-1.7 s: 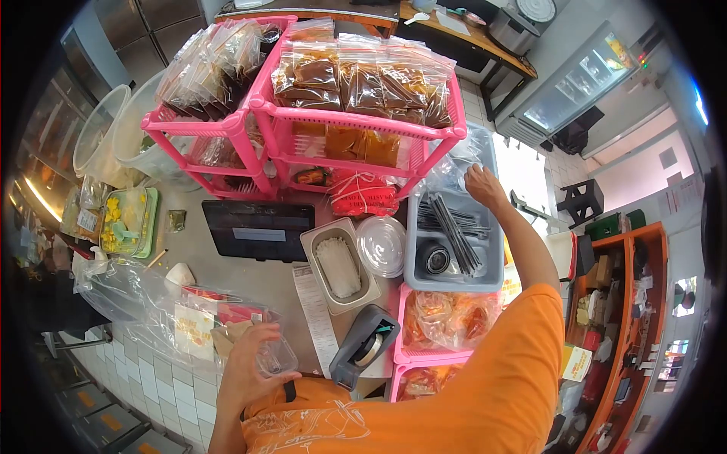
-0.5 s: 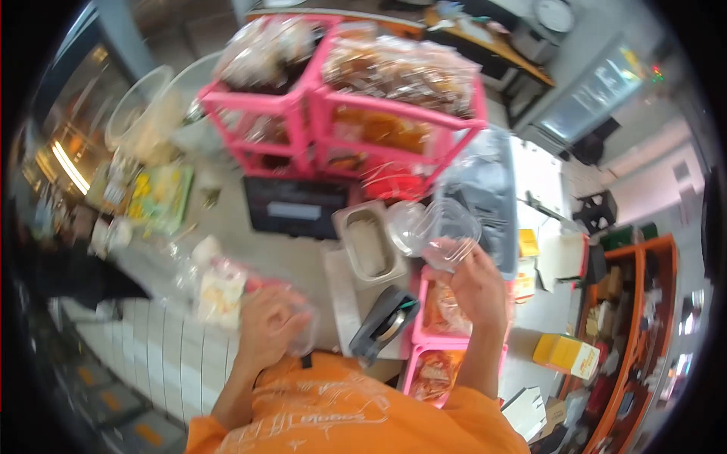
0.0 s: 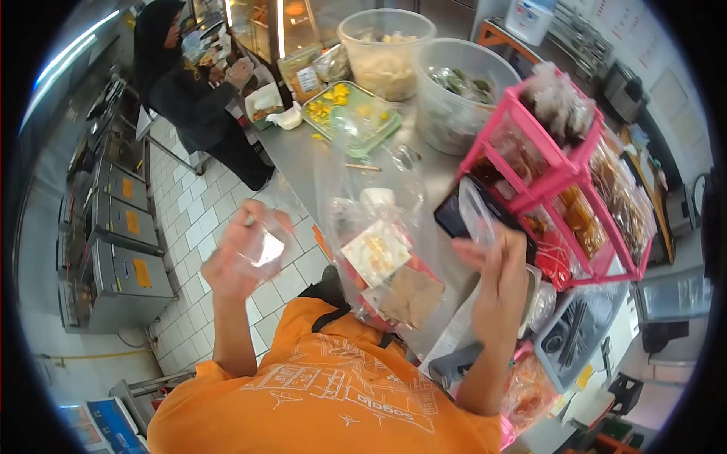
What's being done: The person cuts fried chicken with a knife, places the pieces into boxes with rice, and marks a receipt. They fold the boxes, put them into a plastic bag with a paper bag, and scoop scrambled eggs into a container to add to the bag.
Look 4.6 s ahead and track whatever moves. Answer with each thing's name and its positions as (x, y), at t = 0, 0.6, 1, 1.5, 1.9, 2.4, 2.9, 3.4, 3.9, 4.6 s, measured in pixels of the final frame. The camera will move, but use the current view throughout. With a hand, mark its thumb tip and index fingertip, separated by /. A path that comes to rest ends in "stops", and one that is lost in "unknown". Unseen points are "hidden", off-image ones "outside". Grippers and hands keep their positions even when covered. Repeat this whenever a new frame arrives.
small clear plastic container: (261, 249) (234, 161) (245, 150) hidden hidden hidden hidden hidden hidden (311, 99)
small clear plastic lid: (476, 213) (414, 192) (414, 192) hidden hidden hidden hidden hidden hidden hidden
green plastic scoop: (362, 113) (362, 113) (362, 113) (357, 112) (327, 113) (330, 125) (340, 139) (357, 120) (340, 130) (330, 98)
thin clear plastic sheet: (369, 123) (348, 109) (422, 43) (413, 46) (413, 46) hidden hidden hidden hidden hidden
left hand: (230, 251)/(270, 223) (237, 167)/(240, 156) (242, 158)/(256, 146) (302, 142)/(306, 108) (315, 135)/(308, 112) (317, 136)/(303, 115) (322, 141)/(311, 116) (320, 138)/(304, 116) (318, 133)/(306, 118) (320, 107)/(311, 84)
right hand: (493, 242)/(485, 237) (372, 104)/(370, 102) (438, 43)/(444, 37) (346, 113)/(350, 111) (324, 107)/(322, 104) (329, 120)/(322, 116) (334, 128)/(330, 125) (344, 110)/(344, 110) (340, 114)/(339, 118) (320, 95)/(318, 85)

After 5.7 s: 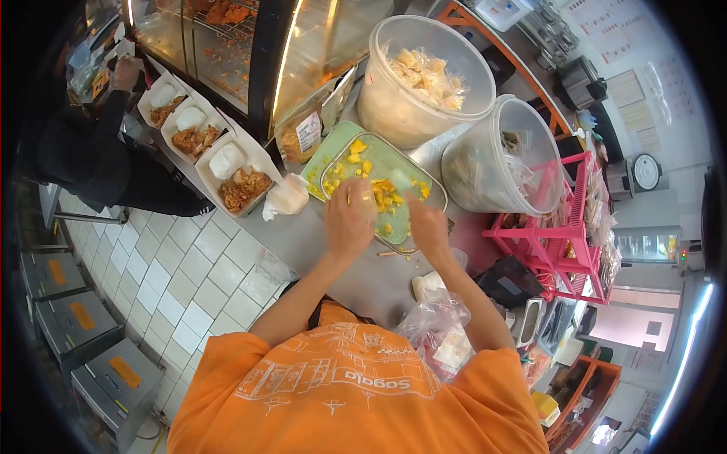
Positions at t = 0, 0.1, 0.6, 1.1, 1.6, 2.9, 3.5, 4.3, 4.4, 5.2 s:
small clear plastic container: (361, 204) (370, 230) (370, 238) (355, 234) (353, 233) (356, 219) (336, 216) (330, 221) (329, 219) (327, 211)
green plastic scoop: (409, 173) (412, 172) (398, 207) (394, 225) (397, 220) (385, 176) (372, 164) (341, 183) (349, 175) (345, 198)
left hand: (373, 208)/(369, 183) (379, 235)/(379, 208) (378, 244)/(378, 219) (369, 233)/(351, 209) (368, 235)/(352, 211) (374, 232)/(352, 201) (357, 228)/(331, 200) (351, 237)/(332, 209) (351, 232)/(329, 205) (357, 220)/(329, 189)
right hand: (413, 211)/(405, 195) (425, 205)/(417, 189) (422, 225)/(410, 215) (415, 244)/(410, 241) (421, 225)/(414, 218) (407, 201)/(397, 186) (379, 190)/(374, 177) (363, 190)/(356, 185) (372, 185)/(364, 180) (368, 221)/(360, 209)

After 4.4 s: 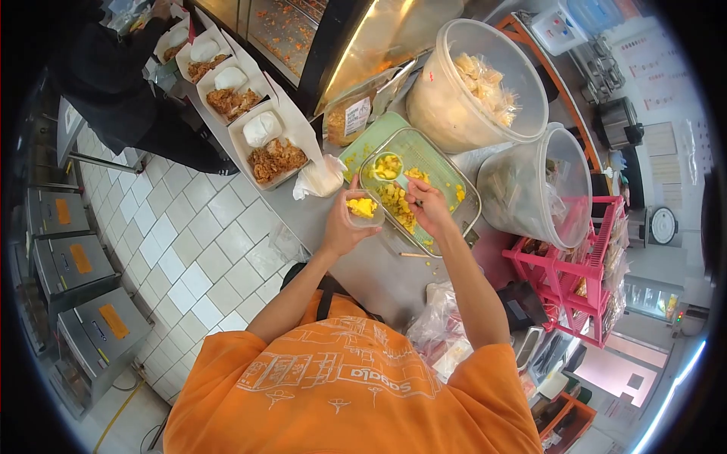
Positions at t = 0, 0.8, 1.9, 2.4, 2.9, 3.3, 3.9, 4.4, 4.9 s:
small clear plastic container: (363, 210) (365, 201) (391, 245) (427, 315) (445, 387) (504, 364) (448, 358) (456, 354) (456, 354)
small clear plastic lid: hidden (471, 284) (486, 257) (439, 321) (453, 392) (507, 365) (450, 358) (457, 353) (457, 353)
green plastic scoop: (389, 168) (388, 194) (438, 181) (438, 181) (438, 181) (438, 181) (438, 181) (438, 181) hidden
large clear plastic bag: (441, 333) (441, 333) (441, 333) (441, 333) (441, 333) (441, 333) (481, 381) (484, 374) (479, 371)
left hand: (382, 228)/(365, 195) (394, 218)/(372, 180) (388, 243)/(405, 228) (441, 313)/(448, 305) (471, 386)/(465, 381) (465, 315)/(467, 303) (480, 423)/(502, 420) (492, 413)/(516, 410) outside
right hand: (411, 184)/(403, 177) (409, 223)/(404, 209) (487, 258)/(501, 257) (424, 348)/(450, 333) (444, 402)/(470, 385) (507, 381)/(513, 372) (458, 375)/(469, 365) (512, 427)/(520, 426) (334, 441)/(336, 443)

